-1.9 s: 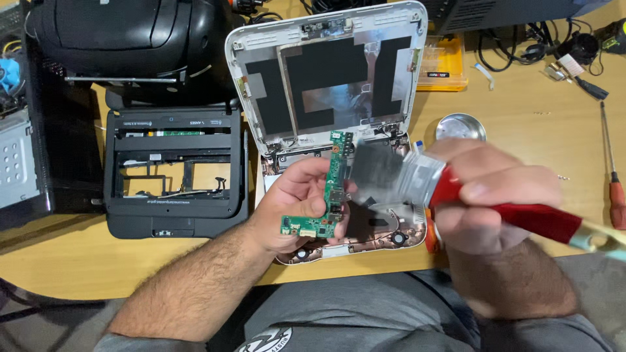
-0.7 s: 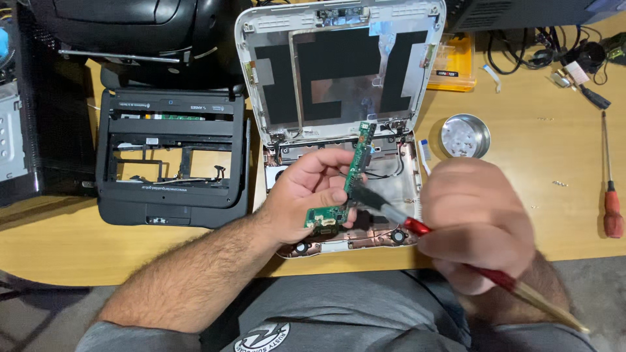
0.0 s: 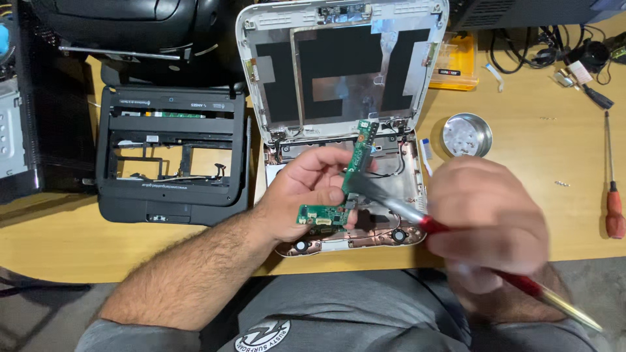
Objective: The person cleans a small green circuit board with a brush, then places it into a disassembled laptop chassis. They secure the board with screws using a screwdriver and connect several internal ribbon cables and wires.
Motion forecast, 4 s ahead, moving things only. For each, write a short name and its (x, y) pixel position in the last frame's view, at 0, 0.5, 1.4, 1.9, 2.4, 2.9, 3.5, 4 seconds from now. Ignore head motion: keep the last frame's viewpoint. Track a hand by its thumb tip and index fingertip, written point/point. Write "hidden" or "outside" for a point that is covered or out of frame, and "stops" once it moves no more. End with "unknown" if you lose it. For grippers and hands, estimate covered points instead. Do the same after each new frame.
green L-shaped circuit board: (348, 182) (347, 179) (316, 169) (319, 167) (320, 169) (321, 176) (323, 169) (318, 166)
red-handled paintbrush: (458, 242) (452, 239) (445, 243) (426, 256) (416, 272) (450, 226) (420, 268) (428, 252)
left hand: (339, 197)/(354, 161) (341, 193)/(349, 156) (331, 184)/(326, 161) (336, 182)/(329, 160) (337, 180)/(331, 159) (343, 186)/(331, 162) (339, 178)/(328, 159) (336, 176)/(325, 155)
right hand: (481, 272)/(437, 240) (442, 232)/(419, 236) (421, 280)/(406, 245) (404, 286)/(403, 256) (406, 310)/(391, 271) (425, 244)/(410, 223) (392, 299)/(375, 269) (391, 275)/(390, 257)

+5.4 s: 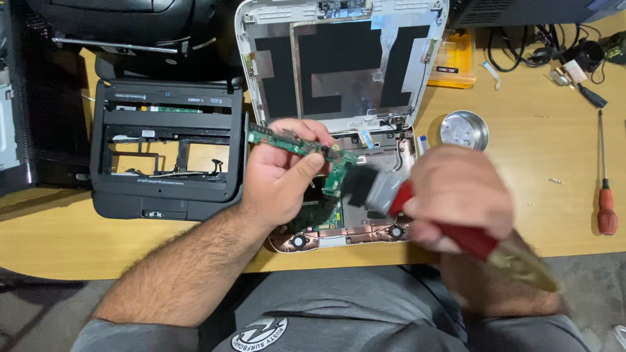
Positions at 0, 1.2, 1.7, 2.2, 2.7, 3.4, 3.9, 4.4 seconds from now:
green L-shaped circuit board: (308, 151) (333, 175) (354, 183) (344, 177) (343, 168) (345, 190) (340, 185) (338, 172)
red-handled paintbrush: (435, 217) (407, 133) (421, 124) (477, 150) (445, 226) (476, 172) (467, 185) (428, 218)
left hand: (321, 157)/(312, 142) (331, 174)/(363, 156) (345, 187)/(370, 182) (338, 176)/(358, 170) (338, 172)/(352, 157) (339, 190)/(358, 180) (334, 183)/(352, 172) (330, 174)/(346, 154)
right hand: (413, 231)/(406, 208) (369, 177)/(383, 155) (387, 152)/(425, 138) (485, 205)/(476, 161) (433, 246)/(404, 223) (463, 181)/(453, 162) (453, 183)/(438, 192) (411, 237)/(389, 226)

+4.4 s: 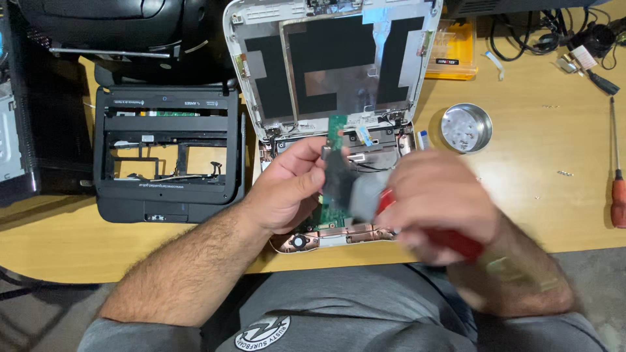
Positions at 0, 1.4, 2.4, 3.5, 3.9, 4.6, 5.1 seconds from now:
green L-shaped circuit board: (334, 171) (323, 164) (312, 153) (328, 148) (328, 149) (337, 163) (336, 179)
red-handled paintbrush: (421, 217) (453, 221) (428, 208) (522, 132) (509, 130) (503, 118) (503, 118)
left hand: (325, 174)/(342, 153) (314, 163)/(335, 145) (306, 153)/(324, 139) (333, 170)/(333, 147) (338, 174)/(331, 154) (345, 184)/(331, 174) (345, 178)/(331, 165)
right hand: (402, 238)/(382, 226) (436, 224)/(415, 220) (420, 202)/(412, 224) (519, 157)/(518, 135) (514, 180)/(505, 137) (464, 194)/(458, 151) (334, 228)/(321, 131)

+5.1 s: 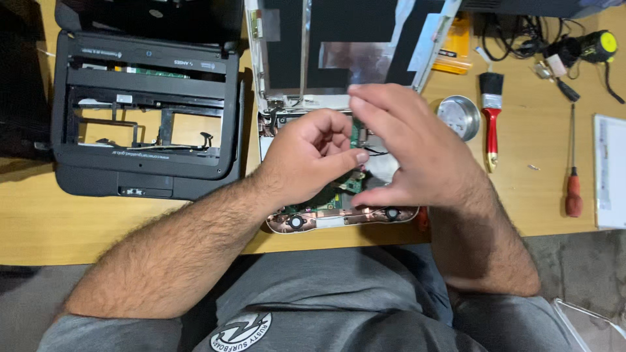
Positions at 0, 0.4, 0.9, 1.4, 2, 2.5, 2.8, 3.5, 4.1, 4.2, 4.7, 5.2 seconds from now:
green L-shaped circuit board: (354, 156) (394, 129) (374, 99) (359, 90) (389, 171) (412, 166) (403, 168) (397, 169) (404, 165) (405, 164) (401, 165) (400, 167)
left hand: (362, 156)/(351, 141) (368, 179)/(374, 138) (360, 148)/(360, 125) (355, 133)/(348, 113) (374, 207)/(374, 186) (401, 199)/(392, 182) (389, 201)/(386, 184) (380, 207)/(378, 186) (389, 204)/(382, 186) (390, 203)/(384, 186) (392, 205)/(388, 185) (378, 204)/(391, 185)
right hand: (348, 206)/(352, 102) (387, 187)/(423, 76) (453, 101)/(440, 103) (403, 152)/(397, 149) (428, 112)/(425, 110) (433, 116)/(419, 113) (433, 130)/(412, 126) (422, 135)/(404, 133) (433, 129)/(416, 127) (429, 126)/(414, 124) (421, 134)/(409, 133) (417, 139)/(406, 136)

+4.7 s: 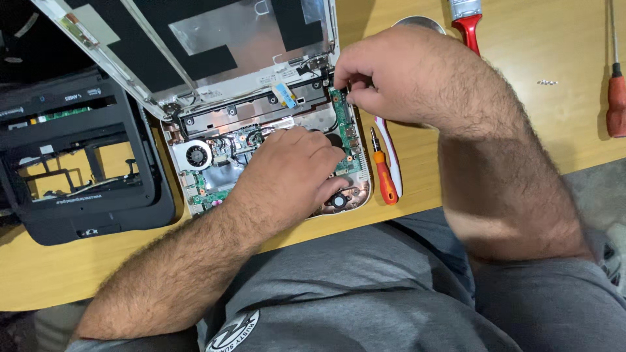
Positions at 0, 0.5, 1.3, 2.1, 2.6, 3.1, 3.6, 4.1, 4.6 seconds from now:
green L-shaped circuit board: (345, 135) (347, 136) (349, 150) (343, 159) (346, 154) (345, 159) (342, 155) (346, 143) (345, 142)
left hand: (345, 185)/(336, 162) (333, 186)/(341, 161) (322, 210)/(308, 190) (310, 205)/(307, 204) (309, 181)/(326, 169) (314, 176)/(326, 170) (302, 196)/(302, 191) (306, 198)/(311, 188) (309, 184)/(314, 174)
right hand: (361, 89)/(350, 91) (357, 96)/(347, 94) (345, 130)/(338, 122) (346, 182)/(348, 164) (351, 181)/(360, 166) (353, 175)/(361, 166) (339, 183)/(366, 168) (357, 150)/(360, 158) (373, 100)/(373, 104)

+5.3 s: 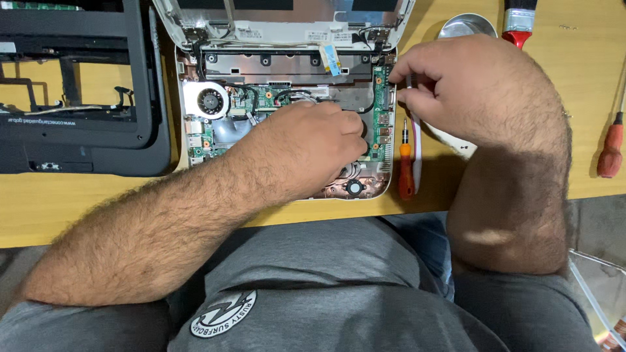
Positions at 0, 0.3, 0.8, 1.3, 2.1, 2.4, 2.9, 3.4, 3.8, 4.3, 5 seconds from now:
left hand: (332, 158)/(346, 152) (338, 159)/(349, 155) (339, 157)/(351, 157) (326, 161)/(349, 153) (329, 153)/(337, 146) (335, 152)/(333, 147) (328, 152)/(331, 150) (328, 161)/(331, 153) (332, 155)/(333, 153) (320, 173)/(354, 175) (340, 169)/(343, 175)
right hand: (408, 91)/(401, 84) (399, 88)/(389, 81) (403, 97)/(386, 91) (403, 94)/(386, 83) (406, 94)/(387, 81) (395, 105)/(388, 93) (393, 111)/(387, 94) stops

